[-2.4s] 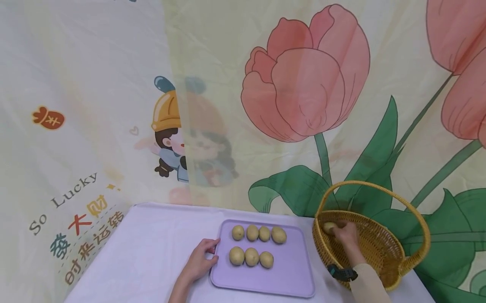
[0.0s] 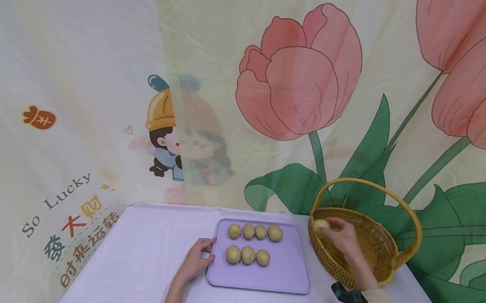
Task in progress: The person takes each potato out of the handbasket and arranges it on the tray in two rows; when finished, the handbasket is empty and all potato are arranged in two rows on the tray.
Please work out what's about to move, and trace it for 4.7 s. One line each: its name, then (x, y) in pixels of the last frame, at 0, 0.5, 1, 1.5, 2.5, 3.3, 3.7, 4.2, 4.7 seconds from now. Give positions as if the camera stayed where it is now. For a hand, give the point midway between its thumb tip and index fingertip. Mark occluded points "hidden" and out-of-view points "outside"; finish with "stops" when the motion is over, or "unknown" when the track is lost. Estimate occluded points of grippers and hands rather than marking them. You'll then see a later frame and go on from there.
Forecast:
small yellow potato: (320, 226) (307, 231) (289, 241) (283, 250) (279, 254) stops
right hand: (322, 225) (307, 231) (289, 241) (284, 249) stops

